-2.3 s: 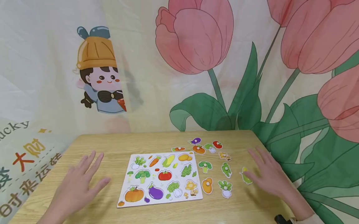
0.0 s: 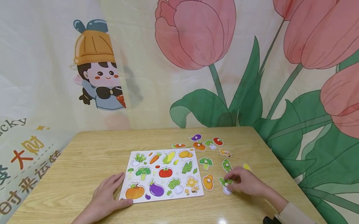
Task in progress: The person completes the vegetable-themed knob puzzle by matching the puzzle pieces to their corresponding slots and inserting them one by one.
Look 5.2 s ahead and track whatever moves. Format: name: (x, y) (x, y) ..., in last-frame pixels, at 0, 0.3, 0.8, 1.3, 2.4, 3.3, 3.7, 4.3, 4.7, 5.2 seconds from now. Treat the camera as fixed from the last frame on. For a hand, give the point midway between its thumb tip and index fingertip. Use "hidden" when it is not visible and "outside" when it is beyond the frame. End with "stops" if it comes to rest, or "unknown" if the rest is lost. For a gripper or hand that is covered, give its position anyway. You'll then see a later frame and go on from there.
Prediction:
white radish puzzle piece: (226, 185) (226, 185) (224, 181) (203, 168) (153, 157) (139, 159) stops
right hand: (215, 181) (215, 183) (214, 179) (194, 167) (145, 155) (132, 157) stops

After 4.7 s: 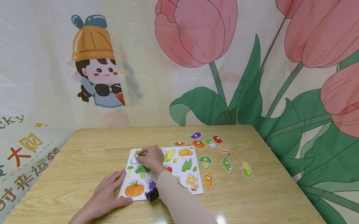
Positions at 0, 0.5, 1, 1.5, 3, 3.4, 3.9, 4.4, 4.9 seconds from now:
orange carrot puzzle piece: (178, 144) (178, 144) (178, 144) (178, 144) (178, 144) (180, 141) (175, 145) (167, 149) (158, 154)
right hand: (129, 156) (129, 156) (140, 149) (166, 139) (170, 142) (172, 140) (166, 144) (157, 147) (150, 152)

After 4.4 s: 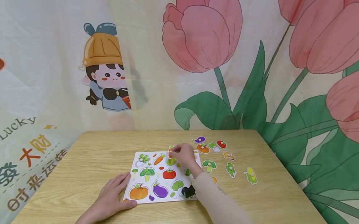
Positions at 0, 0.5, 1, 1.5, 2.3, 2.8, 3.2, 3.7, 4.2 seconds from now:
orange carrot puzzle piece: (171, 152) (163, 157) (161, 159) stops
right hand: (162, 151) (154, 155) (154, 157) (152, 157) (150, 158) (149, 159) (150, 158) (159, 147) (181, 142)

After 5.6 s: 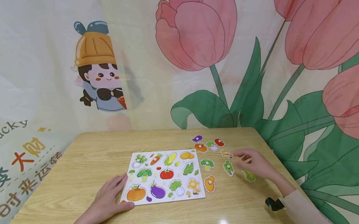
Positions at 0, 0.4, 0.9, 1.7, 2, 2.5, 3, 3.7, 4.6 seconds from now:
yellow corn puzzle piece: (249, 175) (249, 175) (249, 174) (243, 169) (231, 163) (203, 158) (184, 157) (170, 160) (170, 160)
right hand: (224, 158) (235, 166) (238, 171) (233, 167) (221, 161) (195, 157) (176, 155) (164, 156) (162, 156)

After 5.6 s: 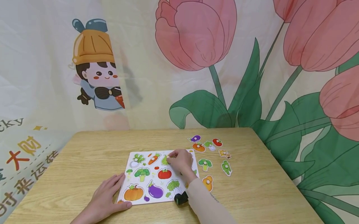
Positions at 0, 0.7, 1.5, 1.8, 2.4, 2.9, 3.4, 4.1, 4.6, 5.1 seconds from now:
orange-brown potato puzzle piece: (208, 183) (208, 183) (208, 183) (208, 183) (208, 183) (208, 183) (208, 183) (208, 184) (205, 173) (195, 160)
right hand: (159, 156) (160, 156) (163, 153) (173, 150) (198, 158) (200, 177) (198, 180) (198, 181) (196, 170) (186, 158)

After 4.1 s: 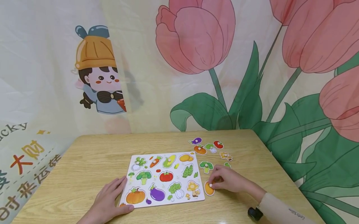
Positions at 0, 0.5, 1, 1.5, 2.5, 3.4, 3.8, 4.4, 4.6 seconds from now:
orange-brown potato puzzle piece: (210, 187) (206, 175) (196, 162) (189, 158) stops
right hand: (200, 184) (198, 173) (187, 161) (181, 155) (177, 155) (177, 155) (177, 155) (178, 154) (181, 154)

